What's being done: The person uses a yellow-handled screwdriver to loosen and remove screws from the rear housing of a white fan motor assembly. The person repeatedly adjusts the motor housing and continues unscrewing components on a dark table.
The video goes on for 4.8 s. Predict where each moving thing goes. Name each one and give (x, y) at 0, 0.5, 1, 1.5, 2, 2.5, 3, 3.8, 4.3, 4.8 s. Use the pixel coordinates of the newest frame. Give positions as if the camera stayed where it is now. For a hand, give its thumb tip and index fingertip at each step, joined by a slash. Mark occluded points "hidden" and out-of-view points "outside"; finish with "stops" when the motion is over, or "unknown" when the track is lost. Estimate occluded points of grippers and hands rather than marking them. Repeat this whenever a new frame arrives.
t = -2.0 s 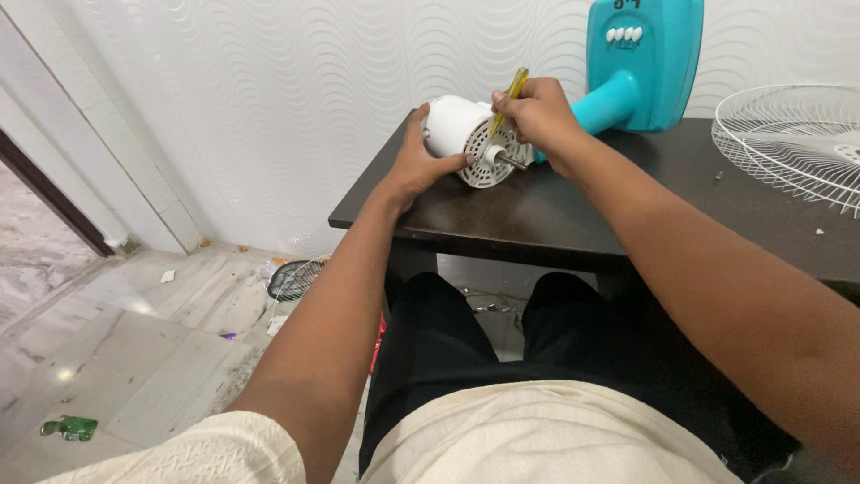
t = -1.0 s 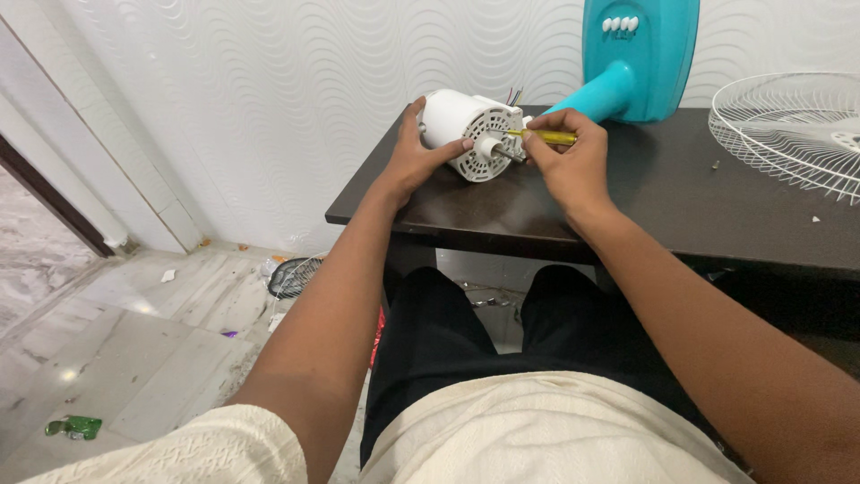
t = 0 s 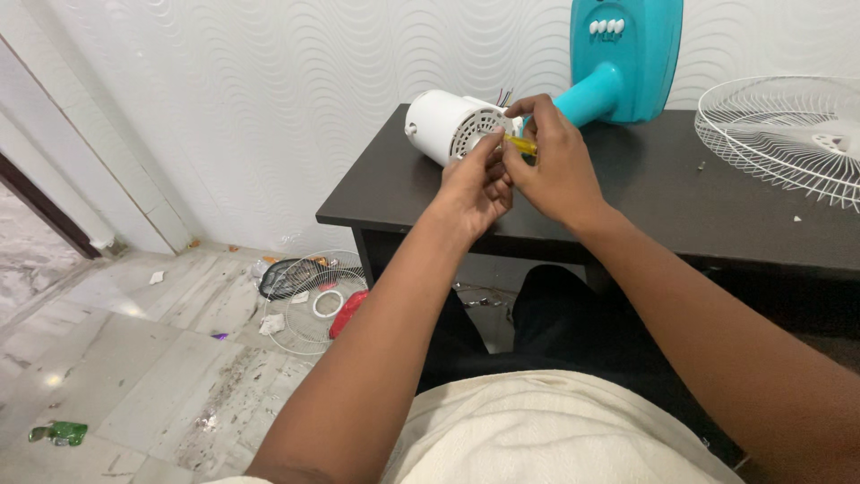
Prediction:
yellow-handled screwdriver: (516, 144) (507, 149) (520, 147) (520, 146) (515, 142) (518, 140) (515, 139) (501, 160) (444, 145) (451, 148)
left hand: (498, 127)/(505, 149) (498, 133)/(506, 150) (517, 133)/(514, 155) (518, 129)/(513, 154) (514, 128)/(509, 144) (517, 123)/(510, 145) (513, 123)/(514, 143) (493, 142)/(496, 162) (447, 153)/(445, 161) (453, 157)/(448, 167)
right hand: (508, 144)/(515, 114) (520, 153)/(522, 138) (524, 148)/(531, 139) (523, 147)/(533, 139) (525, 141)/(530, 137) (534, 141)/(536, 131) (530, 141)/(531, 127) (548, 112)/(526, 126) (479, 138)/(490, 129) (480, 134)/(495, 131)

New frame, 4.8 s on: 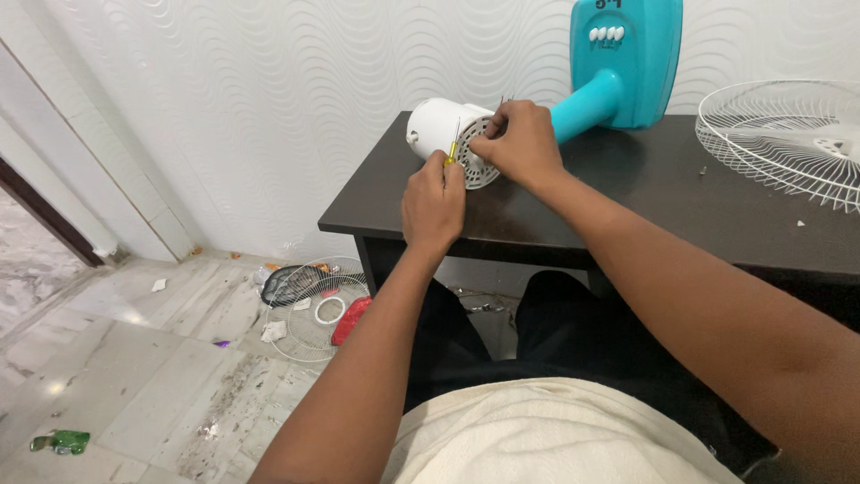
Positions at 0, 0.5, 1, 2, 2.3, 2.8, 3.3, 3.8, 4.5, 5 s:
yellow-handled screwdriver: (451, 153) (501, 156) (642, 170) (606, 144) (578, 137) (523, 171) (504, 178) stops
small metal screw: (473, 142) (652, 142) (717, 158) (697, 167) (690, 170) stops
left hand: (454, 162)/(449, 172) (503, 166)/(496, 165) (642, 183)/(624, 179) (626, 153)/(604, 157) (598, 138)/(579, 155) (455, 124)/(428, 95) (455, 121)/(411, 101) (455, 120)/(411, 100) (464, 129)/(411, 102) (461, 130)/(410, 101)
right hand: (480, 139)/(495, 137) (661, 146)/(660, 134) (716, 160)/(714, 148) (657, 151)/(659, 144) (588, 171)/(590, 148) (531, 175)/(530, 173) (502, 179)/(510, 178) (499, 181)/(505, 180) stops

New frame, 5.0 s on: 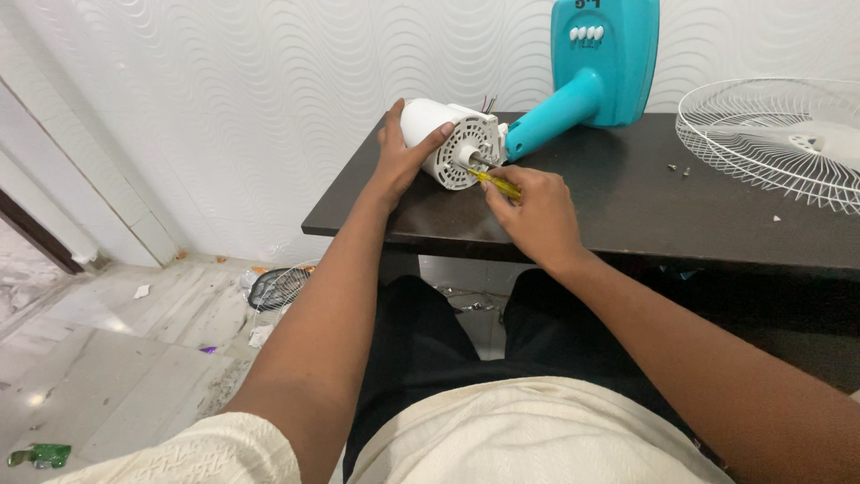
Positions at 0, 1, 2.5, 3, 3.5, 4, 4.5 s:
yellow-handled screwdriver: (492, 181) (488, 177) (482, 180) (480, 185) (486, 169) (485, 168) (476, 167)
right hand: (487, 185)/(494, 173) (486, 186)/(485, 169) (472, 184)/(473, 171) (465, 186)/(476, 169) (483, 175)/(483, 162) (484, 169)/(486, 159) (477, 163)/(487, 165)

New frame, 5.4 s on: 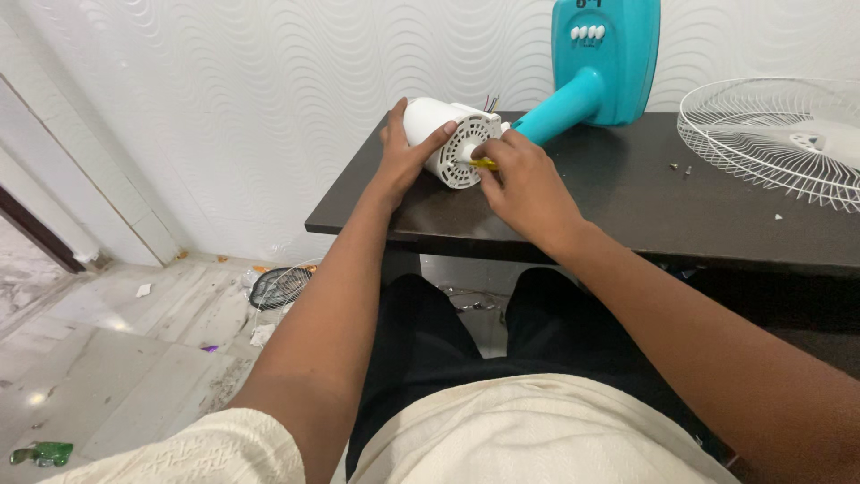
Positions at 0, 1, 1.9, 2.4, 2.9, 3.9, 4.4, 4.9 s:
yellow-handled screwdriver: (484, 163) (484, 123) (459, 156) (456, 158) (454, 157) (458, 171) (643, 146) (699, 156)
small metal screw: hidden hidden hidden hidden hidden hidden (612, 165) (674, 169)
left hand: (452, 127)/(401, 102) (450, 129)/(398, 103) (450, 130)/(399, 100) (451, 129)/(400, 100) (455, 137)/(402, 97) (452, 136)/(388, 94) (454, 129)/(420, 92) (506, 188)/(497, 155)
right hand: (480, 170)/(480, 160) (474, 122)/(483, 120) (459, 174)/(464, 150) (455, 174)/(470, 158) (463, 172)/(457, 142) (458, 184)/(469, 157) (620, 157)/(631, 154) (676, 170)/(691, 162)

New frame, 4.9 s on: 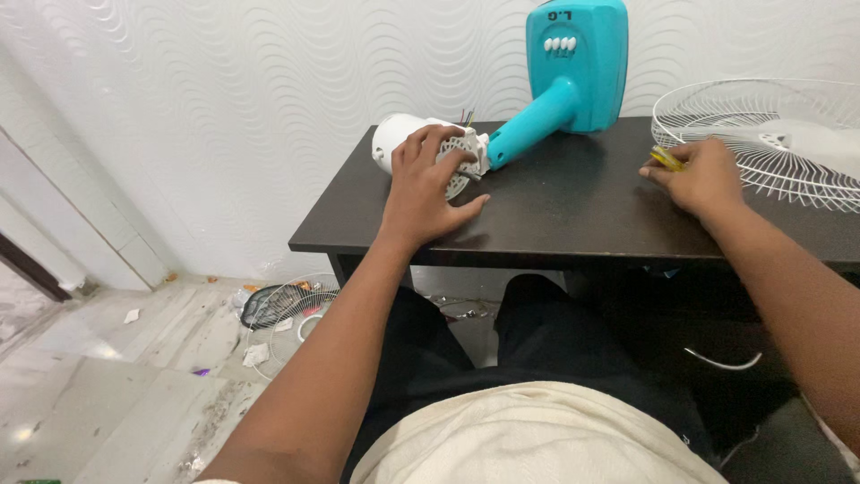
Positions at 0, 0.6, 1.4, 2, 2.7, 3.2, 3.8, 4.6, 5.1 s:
yellow-handled screwdriver: (665, 160) (666, 158) (645, 149) (469, 128) (461, 124) (444, 127) (443, 128) (439, 112) (425, 118)
white fan motor on teal base: (426, 153) (420, 148) (413, 138) (409, 143) (408, 143) (404, 144) (408, 144) (404, 141) (403, 140)
small metal screw: (641, 173) (641, 179) (639, 187) (637, 196) stops
left hand: (479, 200)/(468, 169) (454, 150)/(447, 143) (428, 101)/(417, 99) (436, 115)/(418, 95) (435, 115)/(416, 98) (434, 113)/(415, 99) (435, 115)/(417, 101) (430, 106)/(414, 96) (420, 103)/(409, 92)
right hand: (645, 174)/(658, 166) (642, 160)/(667, 163) (639, 123)/(619, 147) (462, 124)/(462, 123) (452, 122)/(465, 131) (431, 118)/(455, 126) (454, 126)/(437, 118) (440, 121)/(439, 106) (431, 121)/(410, 113)

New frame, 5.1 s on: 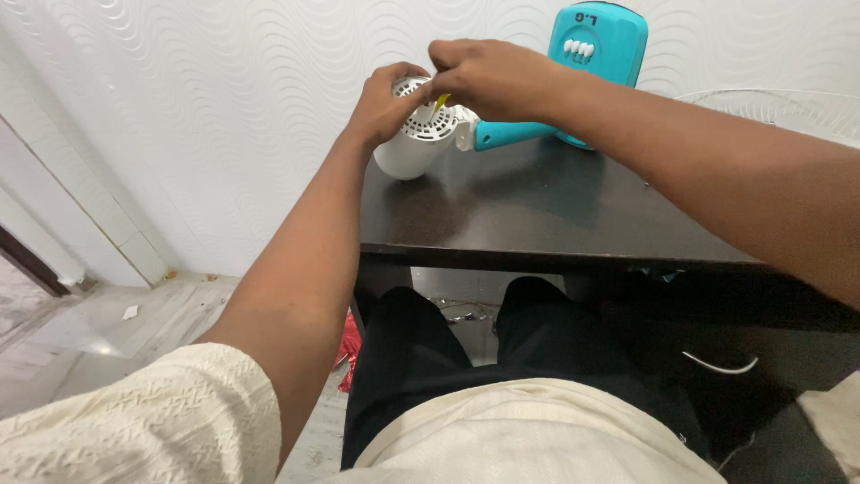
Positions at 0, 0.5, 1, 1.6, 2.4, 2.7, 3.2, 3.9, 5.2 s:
yellow-handled screwdriver: (442, 101) (446, 100) (443, 100) (441, 98) (448, 88) (447, 86) (458, 133) (465, 155) (486, 165)
white fan motor on teal base: (418, 125) (415, 125) (412, 127) (416, 127) (419, 127) (420, 125) (426, 153) (437, 149) (437, 136)
left hand: (437, 88)/(425, 79) (439, 86)/(424, 83) (437, 85)/(422, 83) (438, 86)/(424, 83) (437, 86)/(426, 82) (438, 85)/(429, 78) (428, 182)/(433, 115) (445, 199)/(430, 100) (453, 168)/(421, 101)
right hand: (448, 104)/(427, 94) (453, 94)/(452, 87) (439, 89)/(461, 84) (445, 95)/(425, 90) (452, 100)/(438, 89) (452, 101)/(453, 81) (456, 141)/(469, 132) (454, 160)/(467, 178) (488, 153)/(485, 182)

